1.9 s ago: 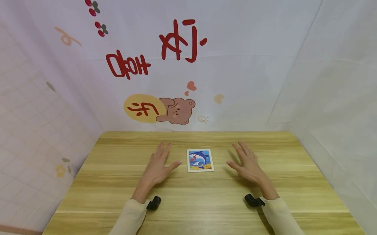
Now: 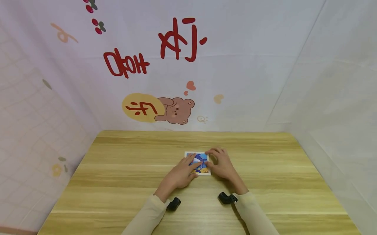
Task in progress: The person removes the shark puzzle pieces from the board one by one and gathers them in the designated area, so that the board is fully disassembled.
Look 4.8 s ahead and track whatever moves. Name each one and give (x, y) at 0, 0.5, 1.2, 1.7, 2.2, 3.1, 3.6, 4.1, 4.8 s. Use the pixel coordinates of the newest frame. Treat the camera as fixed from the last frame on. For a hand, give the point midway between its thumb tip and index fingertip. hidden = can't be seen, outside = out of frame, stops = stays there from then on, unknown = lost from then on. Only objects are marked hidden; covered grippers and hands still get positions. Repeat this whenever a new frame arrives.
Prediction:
light blue corner puzzle piece: (204, 157) (204, 157) (204, 158) (204, 157) (205, 156) (231, 151) (244, 153) (250, 156) (249, 156)
right hand: (205, 160) (205, 160) (205, 160) (205, 159) (208, 157) (233, 151) (247, 151) (253, 155) (252, 153)

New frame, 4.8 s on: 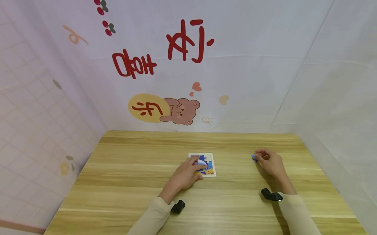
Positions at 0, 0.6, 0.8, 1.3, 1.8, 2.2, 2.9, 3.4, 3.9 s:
dark blue shark-back puzzle piece: (201, 158) (201, 158) (201, 158) (201, 158) (201, 158) (202, 158) (202, 158) (204, 158) (216, 157)
right hand: (257, 155) (241, 153) (235, 154) (216, 156) (205, 160) (205, 162) (205, 160) (207, 159) (220, 157)

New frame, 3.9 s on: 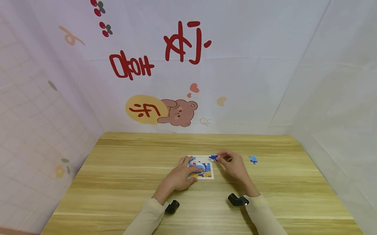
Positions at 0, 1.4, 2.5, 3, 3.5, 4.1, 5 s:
dark blue shark-back puzzle piece: (214, 158) (242, 159) stops
right hand: (218, 158) (248, 159) (248, 157) (244, 153) (219, 157) (199, 162) (194, 163)

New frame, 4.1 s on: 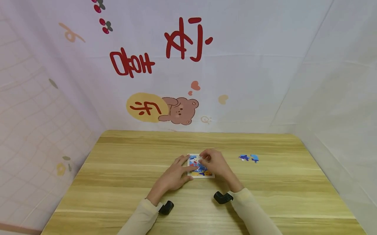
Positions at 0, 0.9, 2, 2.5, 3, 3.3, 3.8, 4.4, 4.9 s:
blue and white shark-nose puzzle piece: (193, 159) (193, 158) (195, 157) (200, 156) (217, 155) (228, 155) (235, 157) stops
right hand: (200, 160) (195, 162) (196, 158) (201, 157) (219, 154) (230, 154) (237, 155) stops

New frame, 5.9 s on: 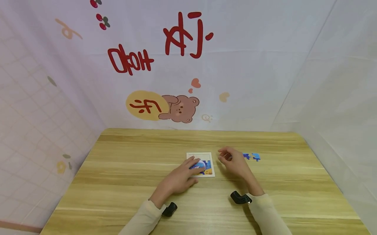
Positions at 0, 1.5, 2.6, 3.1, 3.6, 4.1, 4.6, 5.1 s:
blue striped shark-body puzzle piece: (207, 164) (209, 164) (241, 156) (252, 161) (258, 165) stops
right hand: (219, 156) (211, 164) (245, 156) (257, 161) (263, 165) (262, 165) (263, 164) (256, 160)

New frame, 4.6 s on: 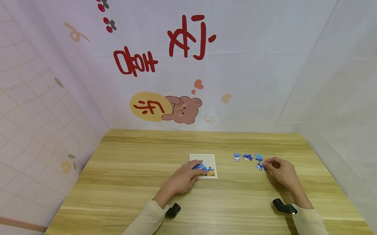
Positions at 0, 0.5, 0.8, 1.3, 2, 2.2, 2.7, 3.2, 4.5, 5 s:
white and blue shark-belly puzzle piece: (203, 166) (203, 166) (203, 166) (203, 166) (203, 166) (203, 165) (203, 165) (204, 164) (236, 162) (246, 165)
right hand: (266, 165) (259, 160) (247, 159) (226, 161) (207, 165) (206, 166) (206, 166) (206, 164) (239, 162) (250, 164)

